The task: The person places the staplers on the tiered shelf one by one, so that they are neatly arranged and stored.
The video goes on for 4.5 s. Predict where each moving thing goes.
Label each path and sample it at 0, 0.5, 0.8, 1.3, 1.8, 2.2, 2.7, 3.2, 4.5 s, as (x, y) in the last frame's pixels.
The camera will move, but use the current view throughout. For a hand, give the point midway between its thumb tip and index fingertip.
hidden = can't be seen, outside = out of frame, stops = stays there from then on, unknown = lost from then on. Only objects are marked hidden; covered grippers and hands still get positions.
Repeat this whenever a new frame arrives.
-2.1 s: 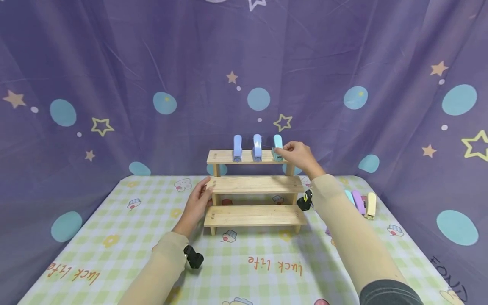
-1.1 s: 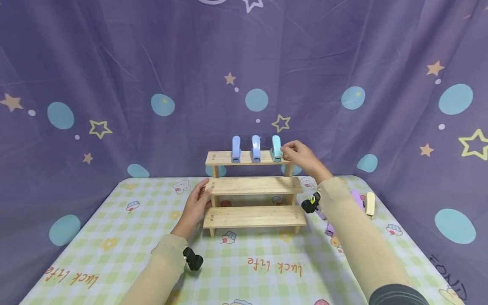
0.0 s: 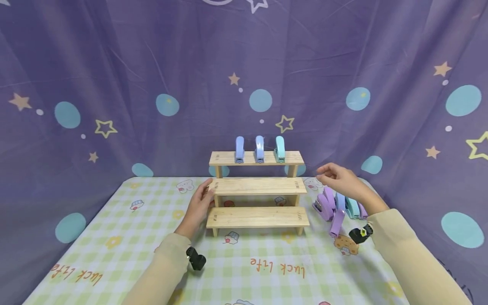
purple stapler: (337, 223) (337, 223) (337, 223) (337, 224) (337, 223) (337, 223) (338, 223) (342, 220) (288, 190)
right hand: (311, 175) (327, 195) (333, 208) (335, 220) (333, 224) (332, 226) (332, 228) (340, 225) (284, 195)

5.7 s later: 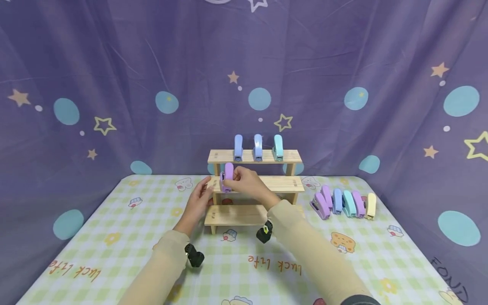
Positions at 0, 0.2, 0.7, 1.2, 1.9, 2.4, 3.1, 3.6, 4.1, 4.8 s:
right hand: (223, 182) (221, 182) (218, 182) (217, 181) (222, 181) (237, 186) (274, 190) (297, 193) (312, 198) (317, 203)

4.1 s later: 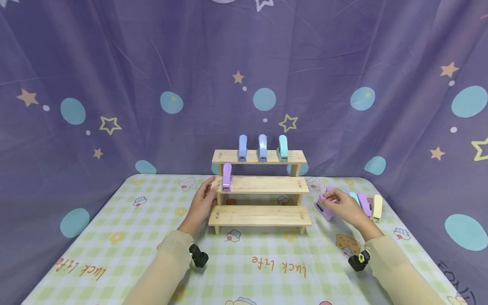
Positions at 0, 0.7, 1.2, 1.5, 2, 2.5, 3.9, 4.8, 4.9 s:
purple stapler: (326, 208) (325, 208) (324, 208) (324, 209) (326, 208) (330, 197) (284, 182) (253, 178) (252, 178)
right hand: (317, 199) (322, 205) (320, 212) (320, 213) (322, 211) (326, 200) (280, 186) (249, 182) (247, 181)

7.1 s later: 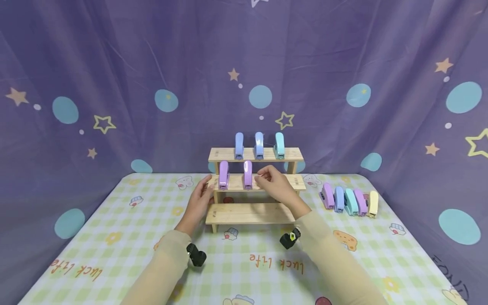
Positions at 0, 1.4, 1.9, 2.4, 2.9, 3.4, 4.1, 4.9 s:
purple stapler: (328, 196) (328, 196) (328, 196) (327, 196) (325, 196) (325, 197) (324, 198) (321, 180)
right hand: (251, 176) (320, 179) (324, 185) (323, 189) (321, 196) (320, 197) (318, 195) (316, 177)

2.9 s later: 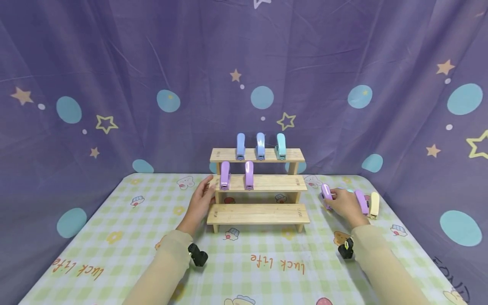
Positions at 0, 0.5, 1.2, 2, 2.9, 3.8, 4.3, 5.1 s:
purple stapler: (326, 197) (325, 198) (325, 198) (322, 180) (295, 177) (274, 177) stops
right hand: (322, 196) (320, 197) (319, 196) (317, 178) (291, 175) (269, 175) stops

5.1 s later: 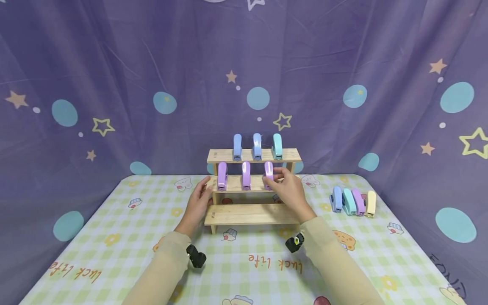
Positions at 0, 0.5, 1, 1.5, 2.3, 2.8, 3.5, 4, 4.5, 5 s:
right hand: (263, 173) (268, 173) (287, 176) (317, 181) (334, 194) (333, 198) (331, 202) (328, 208) (327, 207) (326, 204)

